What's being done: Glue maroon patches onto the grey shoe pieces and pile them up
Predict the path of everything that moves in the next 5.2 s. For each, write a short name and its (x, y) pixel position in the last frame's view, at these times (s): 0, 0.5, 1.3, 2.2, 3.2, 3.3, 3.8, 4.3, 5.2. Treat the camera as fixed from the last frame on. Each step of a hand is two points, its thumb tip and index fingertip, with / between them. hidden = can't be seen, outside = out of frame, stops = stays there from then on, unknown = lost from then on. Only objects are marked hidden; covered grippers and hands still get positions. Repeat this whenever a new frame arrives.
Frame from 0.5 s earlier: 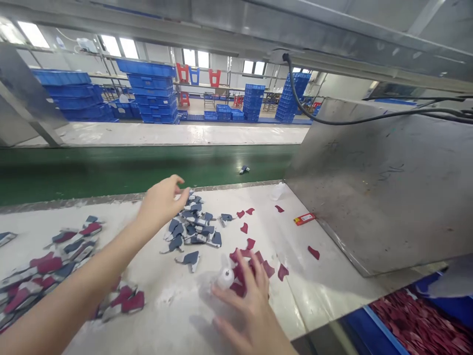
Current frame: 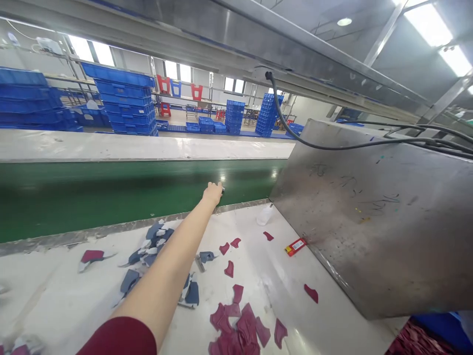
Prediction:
grey shoe piece: (249, 213) (224, 238) outside outside outside outside outside outside hidden

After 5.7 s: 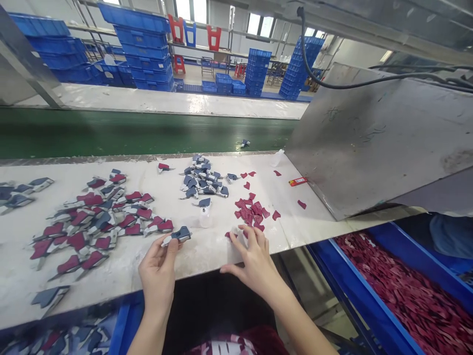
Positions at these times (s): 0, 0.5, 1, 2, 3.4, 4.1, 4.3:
grey shoe piece: (180, 235) (211, 248) (215, 251) (220, 255) (213, 257) (210, 253) (201, 251)
maroon patch: (228, 235) (224, 255) (217, 256) (227, 258) (214, 263) (213, 254) (202, 253)
left hand: (177, 239)/(173, 235) (208, 257)/(200, 242) (215, 260)/(211, 246) (222, 263)/(218, 249) (208, 264)/(210, 256) (207, 254)/(206, 248) (200, 260)/(197, 246)
right hand: (225, 263)/(229, 234) (233, 253)/(228, 245) (223, 250)/(223, 252) (235, 249)/(222, 246) (221, 257)/(215, 252) (216, 255)/(207, 248) (208, 254)/(201, 246)

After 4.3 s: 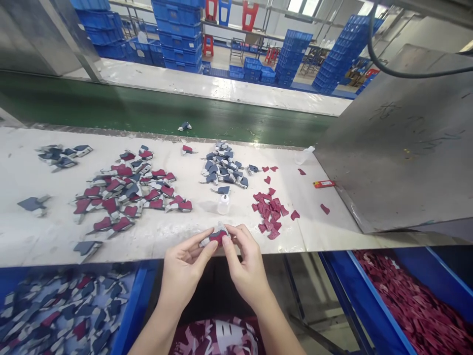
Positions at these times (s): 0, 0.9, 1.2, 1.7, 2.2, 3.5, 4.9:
clear plastic glue bottle: (224, 205) (224, 205) (224, 205) (228, 207) (268, 228) (249, 232) (244, 231)
grey shoe piece: (217, 235) (100, 170) hidden hidden hidden hidden hidden
grey shoe piece: (185, 126) (185, 126) (185, 126) (152, 92) (211, 214) (221, 223) (220, 222)
maroon patch: (217, 237) (100, 172) hidden hidden hidden hidden hidden
left hand: (218, 243)/(214, 230) (103, 159)/(106, 170) (134, 128)/(131, 131) (163, 121)/(157, 121) (205, 207)/(209, 212) (212, 227)/(216, 221) (212, 228)/(216, 222)
right hand: (225, 239)/(219, 230) (206, 229)/(198, 219) unknown

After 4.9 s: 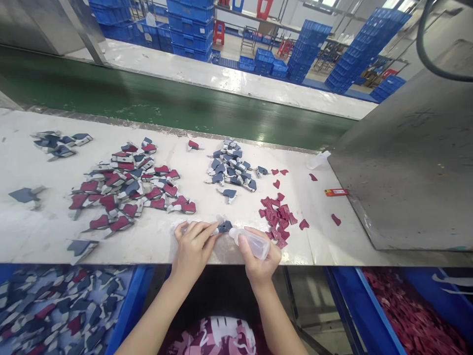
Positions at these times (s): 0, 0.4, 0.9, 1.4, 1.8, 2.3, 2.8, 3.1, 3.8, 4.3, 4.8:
clear plastic glue bottle: (252, 242) (250, 243) (256, 231) (237, 212) stops
grey shoe piece: (225, 227) (225, 227) (224, 228) (224, 230) (222, 231) (231, 242) (237, 247) (239, 248) (248, 256) (245, 254) (239, 256)
maroon patch: hidden hidden hidden hidden hidden (261, 222) (235, 247) (235, 249) (247, 259) (242, 256) (239, 252)
left hand: (216, 233)/(220, 226) (215, 233)/(220, 226) (217, 232)/(220, 226) (216, 233)/(217, 227) (215, 236)/(215, 225) (226, 247)/(221, 232) (230, 254)/(227, 238) (234, 254)/(229, 238) (240, 263)/(237, 247) (237, 258)/(240, 246) (232, 253)/(232, 243)
right hand: (241, 236)/(245, 230) (240, 237)/(243, 231) (248, 228)/(259, 224) (254, 215)/(268, 204) (274, 213)/(268, 204) (267, 225)/(262, 222) (243, 246)/(244, 245) (244, 250)/(242, 249) (257, 250)/(246, 246) (251, 255)/(244, 247) (251, 247)/(236, 244)

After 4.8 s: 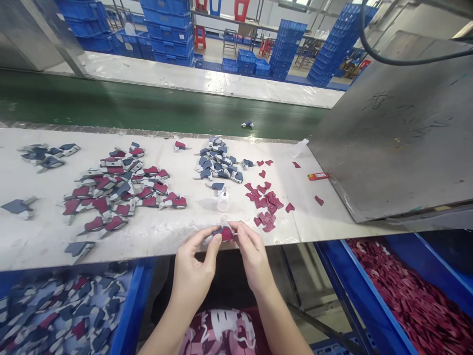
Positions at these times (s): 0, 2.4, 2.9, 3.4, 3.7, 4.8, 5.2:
clear plastic glue bottle: (223, 201) hidden (261, 224) (255, 223) (250, 219) (251, 223) (245, 220)
grey shoe piece: (248, 124) (204, 120) (209, 209) (217, 216) stops
left hand: (220, 235)/(220, 229) (208, 120)/(205, 115) (206, 199)/(209, 208) (213, 221)/(215, 215) stops

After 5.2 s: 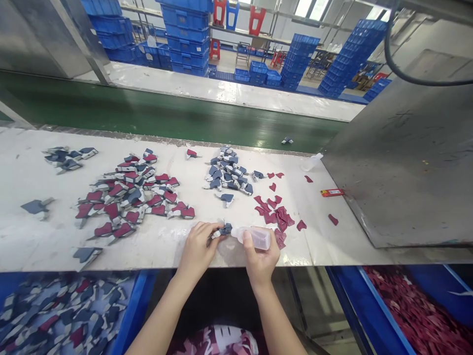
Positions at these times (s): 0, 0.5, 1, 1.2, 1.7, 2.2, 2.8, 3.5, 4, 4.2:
clear plastic glue bottle: (255, 237) (253, 237) (264, 240) (268, 236) (228, 219) stops
grey shoe piece: (225, 230) (225, 230) (225, 229) (224, 229) (204, 236) (214, 237) (228, 245) (230, 249) (235, 257) (237, 254)
maroon patch: hidden hidden hidden hidden hidden (270, 219) (228, 250) (232, 255) (239, 264) hidden
left hand: (220, 233)/(224, 228) (222, 233)/(224, 227) (223, 233)/(224, 228) (223, 233)/(223, 228) (203, 241)/(198, 234) (212, 243)/(208, 231) (223, 255)/(223, 237) (230, 257)/(227, 242) (236, 267)/(236, 249) (239, 263)/(237, 247)
right hand: (246, 233)/(250, 232) (244, 233)/(248, 234) (258, 233)/(261, 237) (260, 232)/(264, 231) (230, 225)/(247, 213) (270, 217)/(269, 218) (235, 248)/(235, 246) (241, 255)/(235, 258) (246, 260)/(239, 251) (248, 259)/(240, 248)

